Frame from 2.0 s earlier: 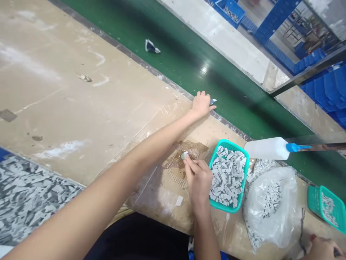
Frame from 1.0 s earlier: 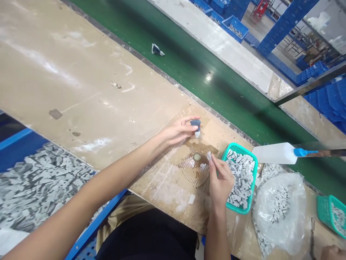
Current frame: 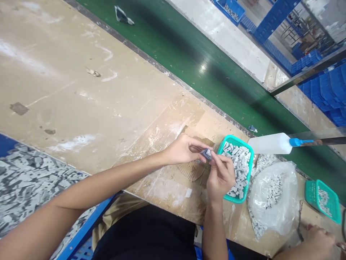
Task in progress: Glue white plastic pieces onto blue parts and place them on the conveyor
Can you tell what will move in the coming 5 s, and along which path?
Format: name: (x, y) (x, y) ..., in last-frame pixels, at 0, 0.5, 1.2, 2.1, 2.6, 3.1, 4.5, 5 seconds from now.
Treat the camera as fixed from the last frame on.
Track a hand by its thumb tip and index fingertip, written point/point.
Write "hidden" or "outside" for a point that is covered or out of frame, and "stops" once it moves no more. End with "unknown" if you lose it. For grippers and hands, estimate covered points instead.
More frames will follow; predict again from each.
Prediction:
blue and white plastic part: (206, 154) (205, 148) (225, 143) (302, 91) stops
blue and white plastic part: (252, 129) (252, 129) (252, 129) (252, 129) (252, 129) (252, 129) (196, 121) (192, 120)
small white plastic piece: (209, 152) (203, 147) (197, 132) hidden hidden hidden hidden hidden
small white plastic piece: hidden hidden hidden hidden hidden (234, 150) (201, 150) (192, 150)
left hand: (206, 161)/(213, 151) (203, 156)/(209, 148) (193, 136)/(196, 132) (222, 107)/(223, 96) (230, 149)/(229, 152) (243, 156)/(248, 150) (195, 122)/(194, 116) (196, 119)/(198, 117)
right hand: (214, 160)/(214, 152) (210, 158)/(205, 147) (243, 154)/(242, 147) (226, 155)/(229, 145) (236, 157)/(234, 148) (237, 154)/(236, 145) (204, 157)/(202, 149) (195, 157)/(192, 151)

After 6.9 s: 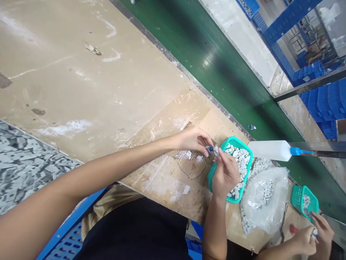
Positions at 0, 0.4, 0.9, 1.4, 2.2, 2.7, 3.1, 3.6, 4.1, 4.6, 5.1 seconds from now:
blue and white plastic part: (210, 150) (218, 151) (225, 149) (232, 150) (217, 98) (149, 24) stops
blue and white plastic part: (252, 127) (252, 127) (252, 127) (252, 127) (252, 127) (252, 107) (247, 102) (250, 141) (210, 120) (188, 104) (184, 104)
small white plastic piece: (216, 150) (215, 150) (214, 148) (215, 142) hidden hidden hidden hidden hidden hidden hidden
small white plastic piece: hidden hidden hidden hidden hidden hidden (240, 148) (234, 153) (217, 149) (196, 147) (193, 148)
left hand: (211, 160)/(213, 150) (212, 161)/(215, 152) (213, 158)/(215, 150) (214, 144)/(217, 137) (209, 98)/(208, 87) (227, 109)/(229, 98) (224, 101)/(226, 95) (218, 130)/(220, 118) (203, 117)/(205, 109) (196, 103)/(200, 100) (196, 102)/(198, 101)
right hand: (221, 158)/(218, 149) (222, 158)/(218, 150) (219, 159)/(216, 148) (228, 156)/(230, 143) (237, 151)/(236, 147) (236, 149)/(237, 144) (241, 149)/(242, 145) (234, 156)/(232, 147) (217, 155)/(218, 146) (198, 153)/(197, 148) (194, 154)/(192, 151)

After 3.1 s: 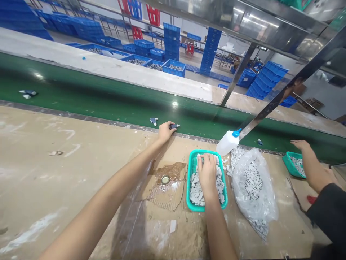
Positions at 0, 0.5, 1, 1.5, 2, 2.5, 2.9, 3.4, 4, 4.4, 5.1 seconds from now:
blue and white plastic part: (174, 126) (165, 152) (143, 153) (129, 151) (128, 151) (141, 158) (155, 174) (156, 172) (161, 170) (159, 167) (159, 124)
small white plastic piece: (198, 156) (191, 163) (174, 169) (163, 178) (161, 180) (166, 172) (170, 169) (167, 169) (168, 167) (161, 161) hidden
left hand: (176, 129)/(176, 124) (169, 154)/(171, 144) (154, 152)/(154, 145) (143, 146)/(144, 142) (142, 145)/(142, 144) (156, 156)/(156, 153) (167, 181)/(167, 172) (169, 177)/(167, 171) (167, 172)/(171, 161) (158, 170)/(162, 160) (154, 125)/(155, 123)
right hand: (197, 156)/(200, 153) (189, 166)/(190, 159) (174, 174)/(176, 166) (165, 182)/(165, 178) (161, 185)/(162, 183) (169, 177)/(167, 171) (175, 173)/(172, 167) (174, 174)/(167, 169) (174, 171)/(172, 165) (201, 158)/(199, 155) (195, 169)/(193, 162)

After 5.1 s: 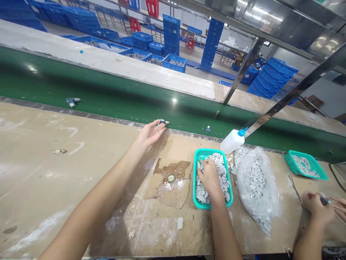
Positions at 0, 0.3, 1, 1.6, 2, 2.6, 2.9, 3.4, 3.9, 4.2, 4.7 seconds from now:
blue and white plastic part: (163, 122) (74, 116) stops
blue and white plastic part: (208, 129) (208, 129) (208, 129) (208, 129) (182, 122) (152, 149) (146, 155) (149, 157) (161, 165) (167, 173) (167, 173)
small white plastic piece: hidden hidden (189, 165) (177, 168) (174, 172) (170, 176) (168, 178) (168, 178) (175, 169) stops
left hand: (158, 123)/(160, 121) (178, 136)/(180, 130) (191, 169)/(194, 163) (179, 134)/(182, 132) (187, 123)/(184, 122) (162, 146)/(160, 145) (157, 150)/(158, 148) (159, 154)/(160, 151) (170, 168)/(169, 162) (174, 178)/(173, 171) (175, 179)/(174, 172)
right hand: (200, 168)/(198, 160) (246, 173)/(244, 166) (196, 168)/(197, 160) (179, 171)/(177, 169) (178, 174)/(175, 173) (173, 180)/(169, 178) (171, 182)/(168, 180) (170, 183)/(169, 181) (178, 172)/(176, 167) (179, 172)/(175, 168) (181, 173)/(173, 169)

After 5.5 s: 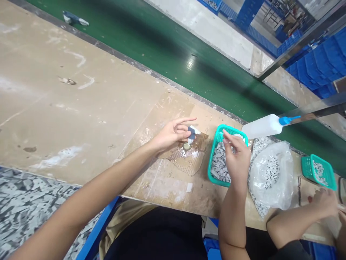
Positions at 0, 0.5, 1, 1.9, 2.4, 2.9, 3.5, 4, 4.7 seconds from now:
blue and white plastic part: (192, 134) (192, 122) (195, 87) (212, 80) stops
small white plastic piece: (196, 130) (195, 118) hidden hidden hidden hidden hidden hidden hidden
small white plastic piece: hidden hidden hidden hidden (225, 140) (225, 141) (225, 141) (232, 138) (269, 145)
white glue bottle with blue nozzle: (264, 126) (264, 126) (264, 126) (262, 113) (152, 145) (140, 152) (136, 156) (162, 144) (259, 121)
left hand: (193, 134)/(195, 121) (191, 122)/(194, 115) (197, 91)/(191, 77) (279, 124)/(275, 95) (157, 156)/(165, 131) (158, 157)/(170, 133) (157, 155)/(173, 133) (176, 153)/(172, 122) (264, 128)/(264, 110)
right hand: (225, 140)/(221, 130) (225, 147)/(219, 142) (232, 139)/(228, 137) (225, 139)/(225, 137) (226, 142)/(223, 138) (226, 142)/(223, 139) (226, 142)/(223, 138) (232, 139)/(230, 136) (270, 146)/(266, 143)

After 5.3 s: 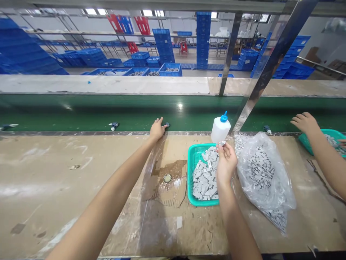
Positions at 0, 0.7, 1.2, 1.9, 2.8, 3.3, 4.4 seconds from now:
blue and white plastic part: (167, 125) (150, 150) (122, 162) (101, 174) (104, 187) (102, 186) (147, 161)
small white plastic piece: (222, 143) (175, 169) (163, 177) (161, 180) (162, 170) (157, 173) (157, 159)
left hand: (167, 126)/(166, 121) (155, 149)/(161, 145) (135, 157)/(144, 154) (141, 157)/(148, 153) (159, 182)/(159, 175) (158, 180)/(158, 175) (154, 163)/(154, 159)
right hand: (220, 145)/(221, 142) (178, 170)/(175, 168) (165, 180)/(165, 177) (163, 183)/(164, 181) (167, 173)/(161, 169) (167, 176)/(153, 173) (200, 160)/(198, 153)

